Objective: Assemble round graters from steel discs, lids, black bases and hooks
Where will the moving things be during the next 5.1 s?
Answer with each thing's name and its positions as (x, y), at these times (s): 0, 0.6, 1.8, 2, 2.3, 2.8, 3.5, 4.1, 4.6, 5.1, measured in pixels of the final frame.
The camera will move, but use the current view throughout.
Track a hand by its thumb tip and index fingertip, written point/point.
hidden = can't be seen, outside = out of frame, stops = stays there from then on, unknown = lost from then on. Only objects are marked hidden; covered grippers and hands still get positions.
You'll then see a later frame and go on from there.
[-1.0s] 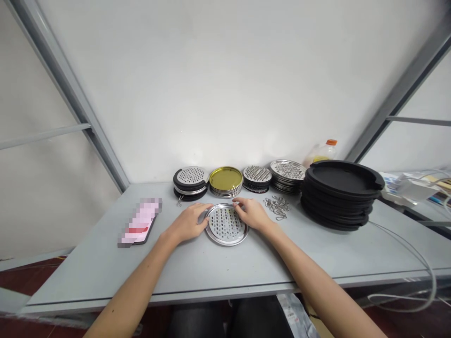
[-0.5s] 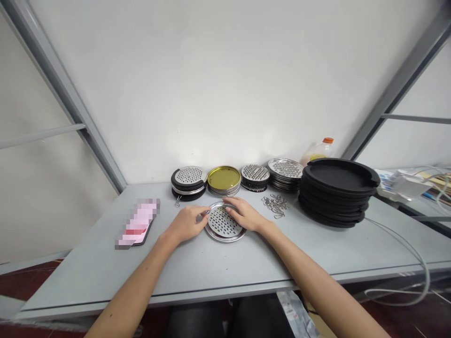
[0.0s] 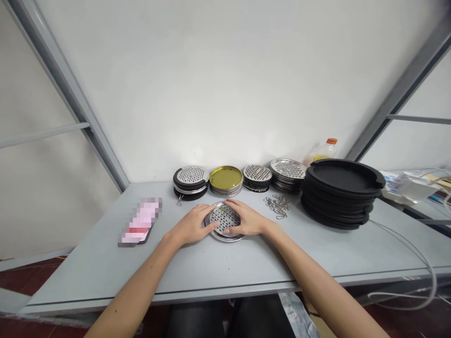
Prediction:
round steel tray with perforated insert: (226, 222) (226, 222) (221, 219) (221, 219) (222, 219) (216, 215) (224, 225) (216, 228) stops
left hand: (218, 224)/(219, 208) (214, 215)/(216, 214) (213, 215)/(216, 203) (213, 215)/(214, 204) (215, 215)/(216, 205) (211, 209)/(207, 209) unknown
right hand: (226, 234)/(223, 202) (227, 236)/(220, 205) (230, 231)/(225, 201) (230, 230)/(227, 198) (233, 227)/(229, 198) (239, 206)/(228, 201) (234, 209)/(229, 211) (228, 206)/(223, 215) (227, 207)/(226, 216) (243, 192)/(240, 190)

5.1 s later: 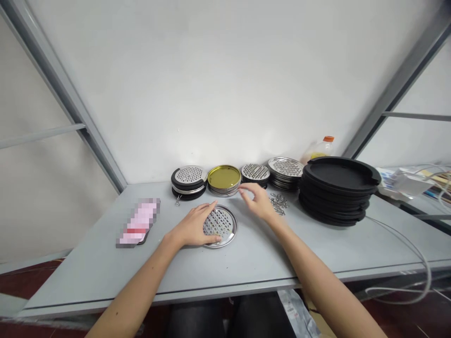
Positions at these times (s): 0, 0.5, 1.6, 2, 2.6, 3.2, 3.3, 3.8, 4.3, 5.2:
left hand: (220, 241)/(218, 201) (221, 238)/(222, 211) (229, 238)/(223, 218) (230, 252)/(224, 217) (230, 251)/(223, 220) (226, 246)/(226, 208) (224, 243)/(223, 204) (211, 239)/(212, 201) (211, 237)/(209, 202) (211, 238)/(209, 203)
right hand: (241, 191)/(238, 190) (253, 188)/(254, 181) (229, 219)/(222, 217) (233, 221)/(223, 221) (228, 223)/(224, 227) (233, 215)/(230, 218) (234, 213)/(231, 216) (238, 207)/(230, 203) (241, 201)/(235, 197) (280, 169)/(277, 171)

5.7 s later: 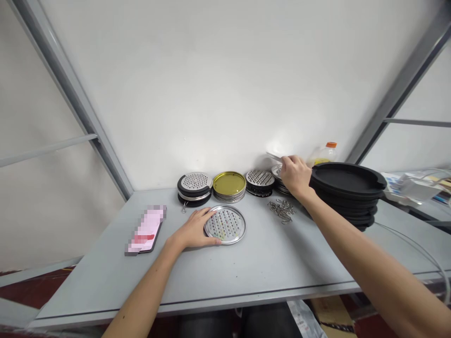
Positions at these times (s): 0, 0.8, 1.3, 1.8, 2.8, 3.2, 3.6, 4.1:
round steel tray with perforated insert: (225, 224) (226, 227) (232, 236) (232, 234) (231, 230) stops
perforated steel grater disc: (283, 161) (239, 197) (233, 212) (233, 213) (232, 221) stops
left hand: (220, 245)/(217, 210) (218, 247)/(219, 210) (225, 233)/(211, 192) (228, 244)/(216, 195) (227, 245)/(222, 210) stops
right hand: (284, 163)/(280, 162) (259, 187)/(258, 185) (247, 194)/(246, 190) (244, 199)/(242, 194) (239, 206)/(234, 207) (237, 208)/(233, 207) stops

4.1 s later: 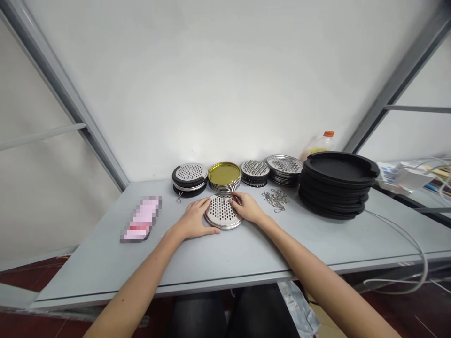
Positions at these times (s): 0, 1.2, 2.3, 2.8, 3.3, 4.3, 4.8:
round steel tray with perforated insert: (224, 219) (218, 200) (223, 196) (220, 194) (226, 191) (224, 197) (221, 201)
perforated steel grater disc: (224, 210) (217, 195) hidden hidden hidden (224, 192) (221, 197)
left hand: (220, 233)/(214, 199) (209, 206)/(211, 199) (211, 204)/(214, 212) (208, 201)/(212, 209) (206, 198)/(211, 191) (211, 206)/(206, 186) (209, 207)/(211, 197)
right hand: (231, 201)/(228, 199) (229, 199)/(228, 193) (236, 189)/(231, 196) (234, 193)/(229, 198) (240, 186)/(233, 191) (235, 203)/(227, 194) (231, 204)/(226, 195)

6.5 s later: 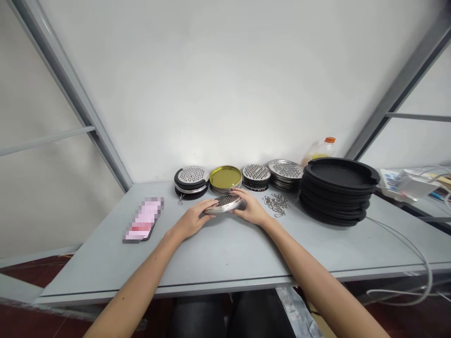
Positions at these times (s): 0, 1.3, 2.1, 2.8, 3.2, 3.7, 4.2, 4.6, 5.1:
round steel tray with perforated insert: (223, 207) (223, 209) (222, 207) (222, 211) (222, 219) (222, 221) (222, 222) (221, 211) (222, 206)
perforated steel grater disc: (223, 202) (223, 205) (222, 203) (222, 205) (222, 212) (222, 213) (220, 214) (221, 207) (222, 202)
left hand: (213, 215)/(218, 202) (211, 216)/(218, 202) (210, 210)/(214, 198) (214, 215)/(212, 196) (216, 233)/(214, 200) (217, 224)/(215, 200) (220, 226)/(214, 201) (216, 219)/(216, 201) (214, 210)/(214, 198)
right hand: (230, 211)/(228, 193) (235, 208)/(228, 198) (227, 213)/(225, 202) (226, 222)/(224, 202) (226, 217)/(224, 202) (225, 216)/(222, 199) (223, 214)/(219, 201) (232, 206)/(224, 201) (229, 210)/(228, 200)

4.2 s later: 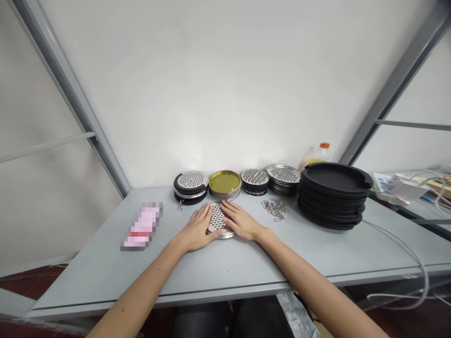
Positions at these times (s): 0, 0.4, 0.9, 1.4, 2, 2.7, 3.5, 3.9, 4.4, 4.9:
round steel tray with perforated insert: (222, 227) (221, 217) (222, 211) (225, 219) (227, 224) (227, 222) (224, 221) (228, 225) stops
perforated steel grater disc: (221, 219) (221, 212) (222, 207) (225, 213) (227, 217) (227, 216) (224, 214) (228, 217) (229, 218) (230, 220)
round black base: (337, 179) (337, 179) (337, 179) (337, 179) (336, 176) (336, 178) (372, 154) (270, 176) (225, 225) (202, 197)
left hand: (220, 232)/(214, 206) (217, 225)/(216, 206) (214, 216)/(214, 203) (219, 233)/(220, 211) (218, 236)/(223, 215) (217, 235)/(221, 215) (218, 235)/(220, 215) (217, 233)/(220, 216) (202, 215)/(210, 195) (190, 197)/(188, 186)
right hand: (223, 219)/(218, 206) (232, 211)/(224, 206) (230, 215)/(228, 205) (240, 199)/(232, 205) (335, 164)/(346, 154) (343, 170)/(346, 166) (384, 139)/(397, 132) (284, 156)/(283, 149) (216, 207)/(207, 203) (231, 200)/(227, 199)

